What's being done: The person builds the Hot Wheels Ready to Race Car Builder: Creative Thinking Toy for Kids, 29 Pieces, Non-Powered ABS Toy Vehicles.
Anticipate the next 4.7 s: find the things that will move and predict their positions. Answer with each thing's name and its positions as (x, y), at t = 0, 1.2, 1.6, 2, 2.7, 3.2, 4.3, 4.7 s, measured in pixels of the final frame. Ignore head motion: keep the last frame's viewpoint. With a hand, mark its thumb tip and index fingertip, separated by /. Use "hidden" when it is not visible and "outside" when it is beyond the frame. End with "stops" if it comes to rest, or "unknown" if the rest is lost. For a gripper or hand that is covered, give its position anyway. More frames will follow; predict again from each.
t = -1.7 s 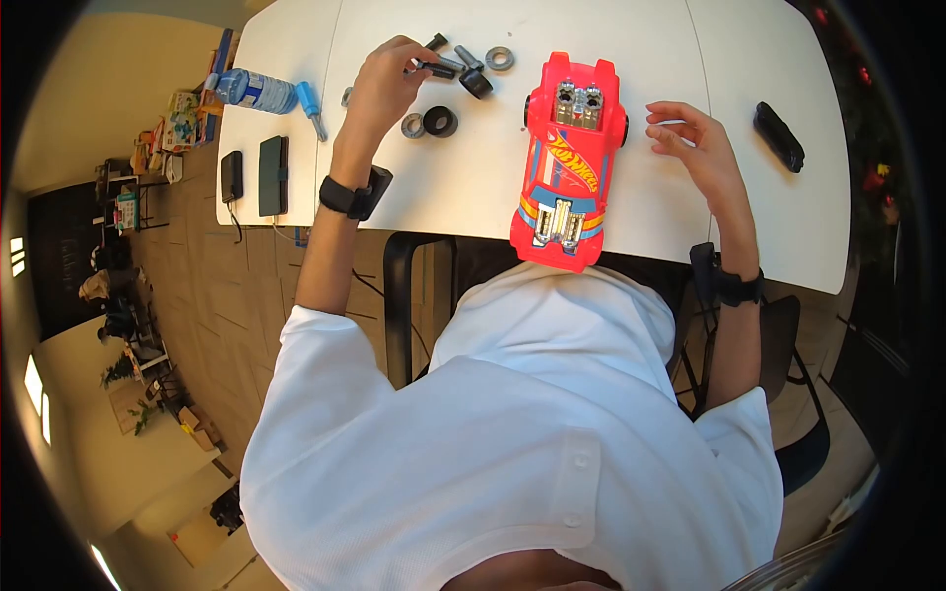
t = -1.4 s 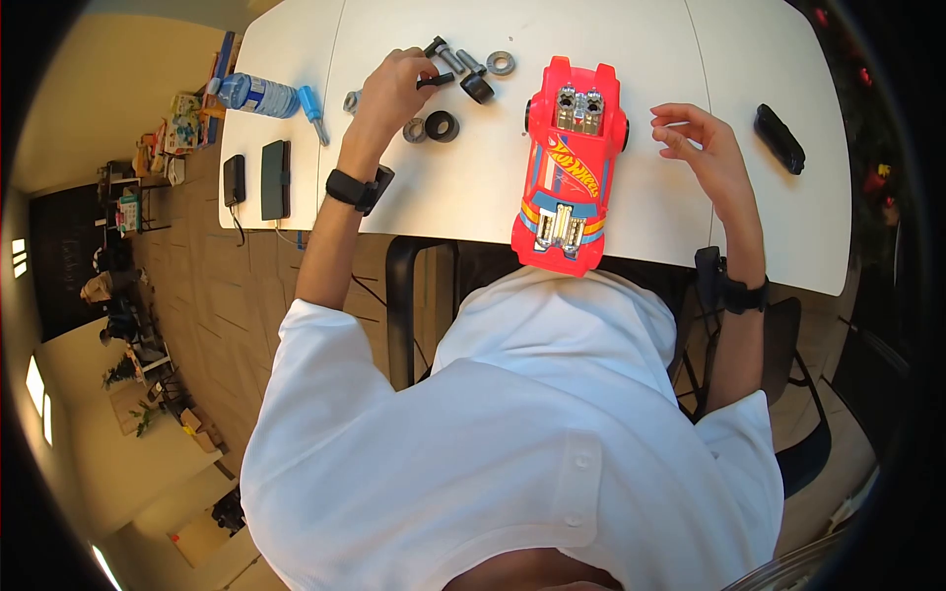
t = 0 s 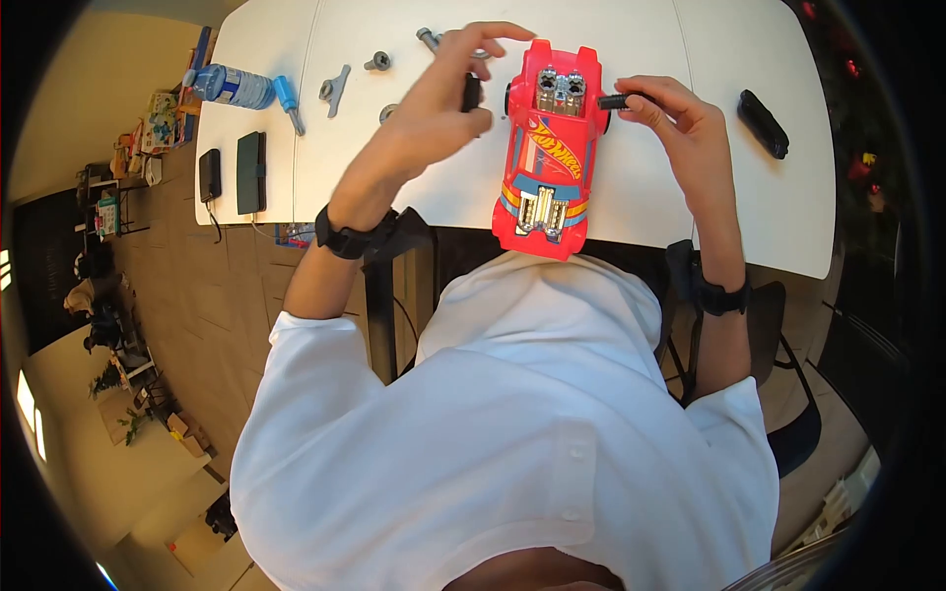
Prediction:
black bolt: (615, 102) (617, 114) (618, 114) (616, 118) (616, 123) (618, 126) (618, 133) (615, 133)
black bolt: hidden (478, 96) (496, 100) (506, 98) (507, 99) (506, 105) (509, 115) (508, 117)
black toy tire: (471, 92) (451, 67) (335, 104) stops
left hand: (483, 114)/(524, 44) (478, 99)/(476, 82) (496, 105)/(491, 90) (496, 96)/(504, 75) (499, 99)/(506, 98) (499, 98)/(503, 99) (494, 94)/(494, 96) (504, 120)/(504, 107)
right hand: (628, 100)/(616, 84) (616, 118)/(615, 104) (615, 121)/(616, 105) (621, 115)/(619, 107) (623, 119)/(618, 110) (621, 127)/(618, 118) (633, 114)/(628, 112) (617, 126)/(613, 118)

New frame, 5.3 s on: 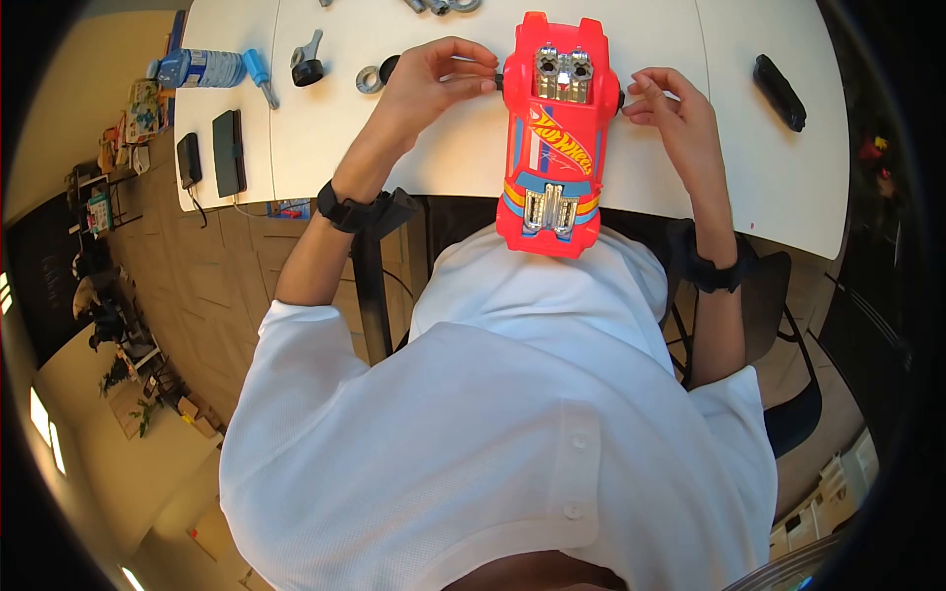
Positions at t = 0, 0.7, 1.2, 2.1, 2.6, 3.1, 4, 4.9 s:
red toy car with yellow underside: (557, 136) (558, 130) (559, 129) (557, 114) (596, 73) (594, 76) (598, 81) (606, 83)
black bolt: (498, 81) (498, 75) (504, 72) (539, 24) stops
black toy tire: (307, 72) (307, 72) (307, 72) (307, 72) (307, 72) (338, 71) (676, 126) (659, 157)
black toy tire: (389, 69) (389, 69) (389, 69) (389, 69) (389, 69) (389, 69) (396, 71) (543, 155)
left hand: (490, 64)/(495, 62) (484, 64)/(489, 59) (501, 72)/(504, 69) outside (308, 21)/outside (337, 67)/(336, 57) (407, 86)/(404, 39) (547, 175)/(543, 130)
right hand: (641, 75)/(636, 70) (633, 78)/(626, 78) (628, 91)/(623, 75) (568, 135)/(605, 40) (616, 94)/(640, 45) (606, 100)/(640, 56) (652, 139)/(662, 103) (664, 166)/(657, 134)

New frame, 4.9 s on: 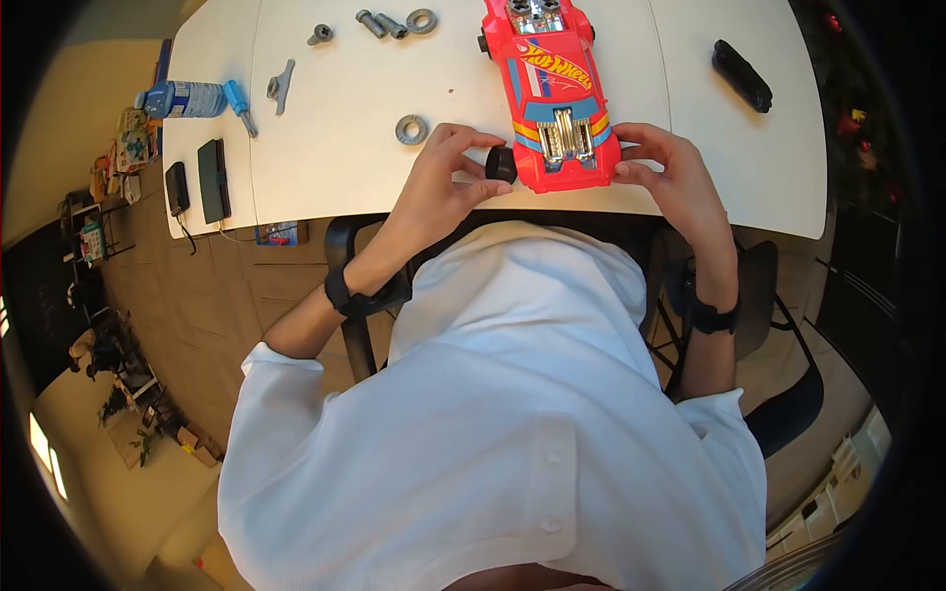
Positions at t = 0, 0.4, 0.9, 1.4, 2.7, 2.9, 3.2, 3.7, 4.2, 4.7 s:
gray wheel hub ring: (412, 130) (412, 130) (412, 130) (412, 130) hidden hidden hidden hidden hidden (475, 141)
gray wheel hub ring: (421, 21) (421, 21) (421, 21) (421, 21) (439, 23) (452, 39) (457, 66) (572, 129) (648, 149) (620, 154)
short gray screw: (319, 34) (319, 34) (319, 34) (314, 19) (351, 27) stops
left hand: (505, 182)/(499, 139) (508, 166)/(506, 128) (491, 145)/(492, 111) (326, 22)/(323, 4) (437, 19)/(422, 8) (449, 31)/(434, 22) (461, 65)/(458, 46) (562, 151)/(577, 101) (454, 155)/(481, 141) (480, 149)/(487, 117)
right hand: (622, 162)/(613, 131) (583, 158)/(602, 119) (593, 153)/(607, 121) (623, 130)/(624, 108) (640, 137)/(635, 120) (616, 143)/(610, 123) (592, 160)/(588, 140) (583, 125)/(563, 91) (628, 160)/(629, 126) (619, 168)/(618, 134)

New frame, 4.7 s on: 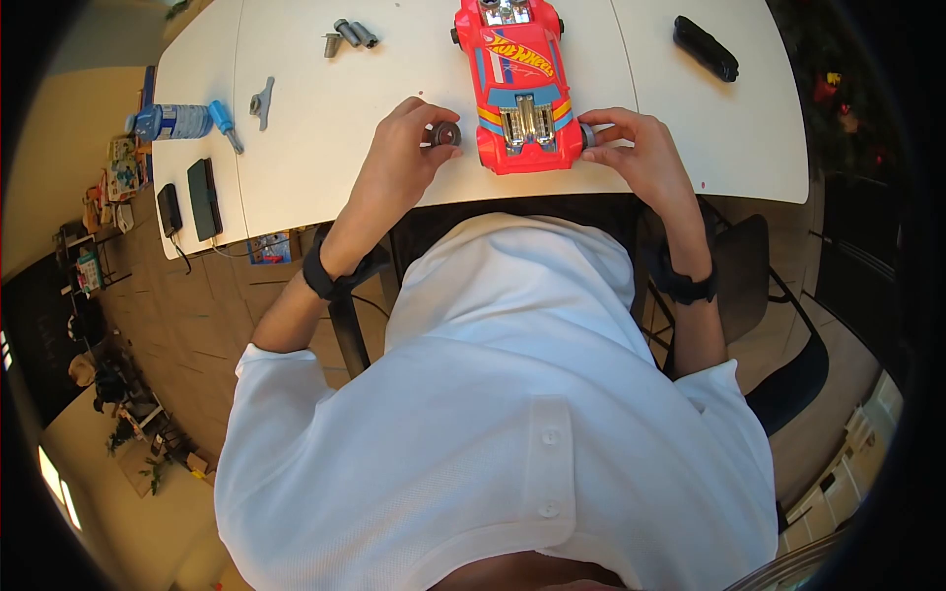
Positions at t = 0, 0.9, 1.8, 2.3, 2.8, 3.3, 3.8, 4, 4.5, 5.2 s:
gray wheel hub ring: (445, 136) (470, 139) stops
long gray bolt: (364, 34) (364, 34) (364, 34) (364, 34) (364, 34) (364, 34) (364, 34) (370, 32) (444, 56) (444, 56)
long gray bolt: (347, 33) (347, 33) (347, 33) (347, 33) (347, 33) (347, 33) (347, 33) (352, 34) (349, 9) (436, 74)
short gray screw: (331, 44) (331, 44) (331, 44) (321, 48) hidden hidden hidden (301, 84) stops
left hand: (451, 144)/(454, 113) (472, 148)/(474, 128) (465, 151)/(472, 124) (335, 48)/(327, 19) (316, 48)/(312, 24) (325, 36)/(320, 11) (348, 55)/(355, 9) (354, 41)/(366, 15) (363, 14)/(356, 11) (473, 91)/(451, 93)
right hand: (587, 149)/(584, 117) (587, 144)/(577, 120) (589, 146)/(581, 115) (601, 137)/(592, 106) (615, 128)/(606, 105) (612, 118)/(605, 100) (598, 122)/(590, 104) (599, 118)/(590, 99) (592, 103)/(585, 86) (564, 122)/(556, 99)

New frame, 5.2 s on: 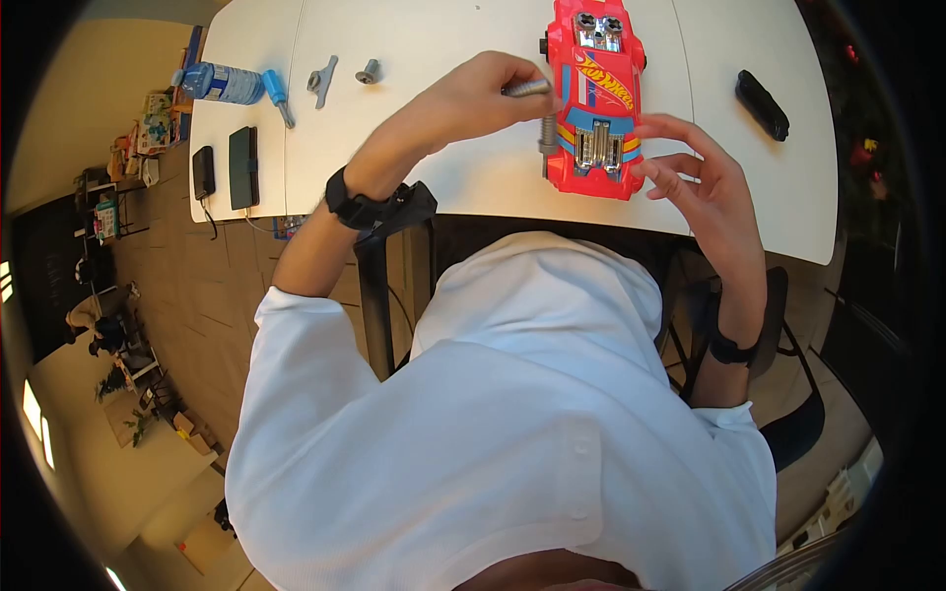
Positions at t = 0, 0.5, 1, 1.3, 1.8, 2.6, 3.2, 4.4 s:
long gray bolt: (548, 134) (677, 171) (653, 178) (653, 173) (649, 177) (647, 178) (643, 178) (635, 176)
long gray bolt: (526, 89) (524, 132) (538, 160) (538, 160) (534, 161) (533, 162) (531, 157) (527, 152)
left hand: (557, 113)/(531, 109) (503, 134)/(522, 118) (532, 156)/(538, 148) (532, 161)/(538, 145) (533, 160)/(538, 136) (528, 170)/(545, 133) (526, 153)/(540, 118) (528, 145)/(535, 120)
right hand: (643, 163)/(637, 138) (687, 167)/(677, 150) (649, 176)/(646, 160) (659, 162)/(653, 157) (664, 178)/(660, 160) (654, 176)/(647, 140) (655, 181)/(647, 150) (652, 175)/(641, 151)

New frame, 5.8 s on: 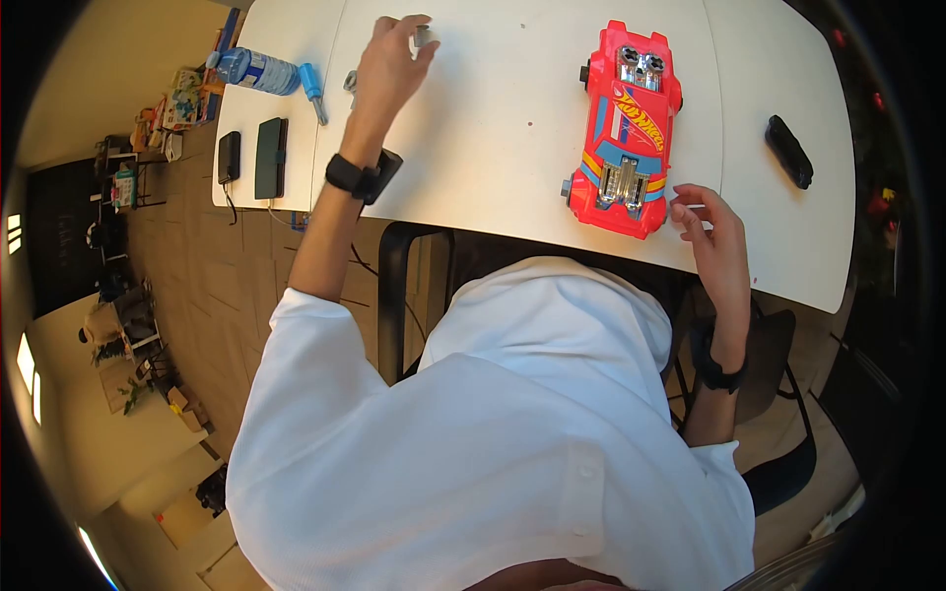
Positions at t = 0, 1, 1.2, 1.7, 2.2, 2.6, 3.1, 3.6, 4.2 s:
red toy car with yellow underside: (628, 129) (674, 121) (722, 110) (619, 126) (550, 170) stops
gray T-shaped plastic part: hidden (381, 78) (406, 83) (508, 111) (613, 154) (630, 149) (642, 164) (646, 169) (598, 144)
left hand: (434, 38)/(426, 16) (384, 85)/(376, 63) (409, 88)/(408, 65) (505, 113)/(499, 88) (590, 139)/(582, 136) (605, 137)/(597, 127) (641, 130)/(654, 142) (656, 146)/(668, 145) (606, 137)/(606, 122)
right hand: (673, 211)/(679, 187) (677, 168)/(700, 96) (750, 130)/(769, 92) (720, 149)/(697, 144) (642, 164)/(633, 181) (642, 158)/(637, 181) (644, 161)/(643, 180) (654, 166)/(654, 181) (661, 165)/(666, 161)

